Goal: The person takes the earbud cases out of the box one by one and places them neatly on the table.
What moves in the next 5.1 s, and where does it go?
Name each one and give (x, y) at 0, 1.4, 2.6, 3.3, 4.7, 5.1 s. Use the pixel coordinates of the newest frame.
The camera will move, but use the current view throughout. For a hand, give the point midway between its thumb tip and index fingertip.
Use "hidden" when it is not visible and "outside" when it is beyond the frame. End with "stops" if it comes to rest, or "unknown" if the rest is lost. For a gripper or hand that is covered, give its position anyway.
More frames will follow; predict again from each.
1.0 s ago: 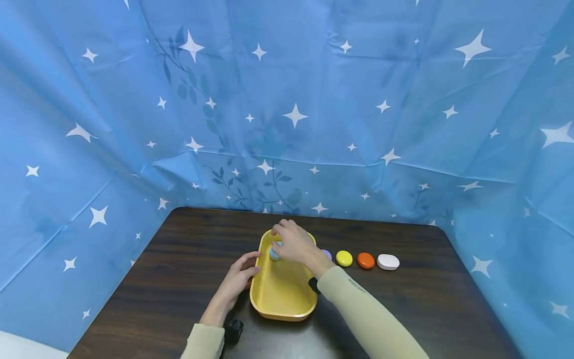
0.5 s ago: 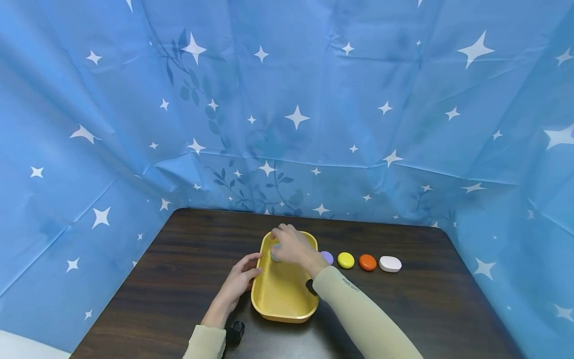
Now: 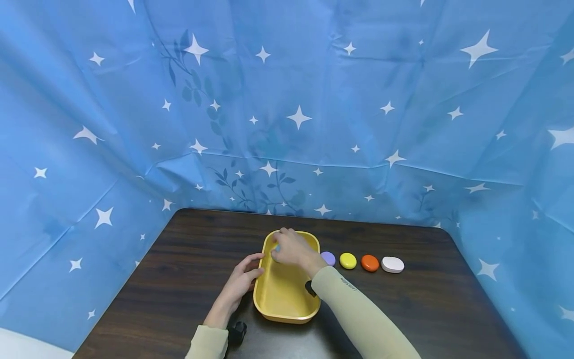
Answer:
light blue earbud case: (278, 251) (278, 255) (277, 252) (276, 248) (285, 245) (290, 246)
right hand: (276, 247) (279, 257) (278, 256) (277, 251) (288, 247) (292, 248)

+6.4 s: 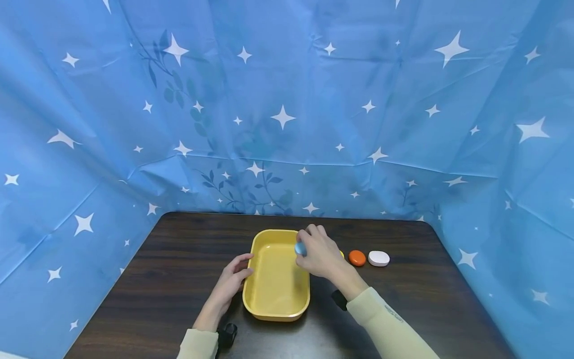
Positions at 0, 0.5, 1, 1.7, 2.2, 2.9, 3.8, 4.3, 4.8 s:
light blue earbud case: (300, 249) (309, 251) (316, 255) (329, 251) (338, 251) (350, 249) (366, 249) (373, 248) (381, 248)
right hand: (302, 250) (310, 252) (318, 255) (331, 253) (340, 252) (354, 250) (370, 249) (377, 248) (383, 248)

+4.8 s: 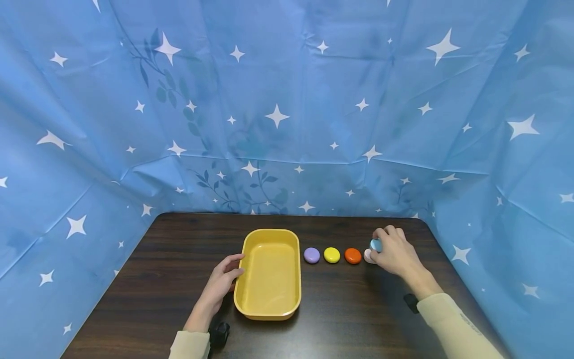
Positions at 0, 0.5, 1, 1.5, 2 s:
light blue earbud case: (376, 245) (382, 246) (388, 247) (392, 249) (394, 252)
right hand: (377, 246) (384, 246) (390, 247) (395, 250) (398, 253)

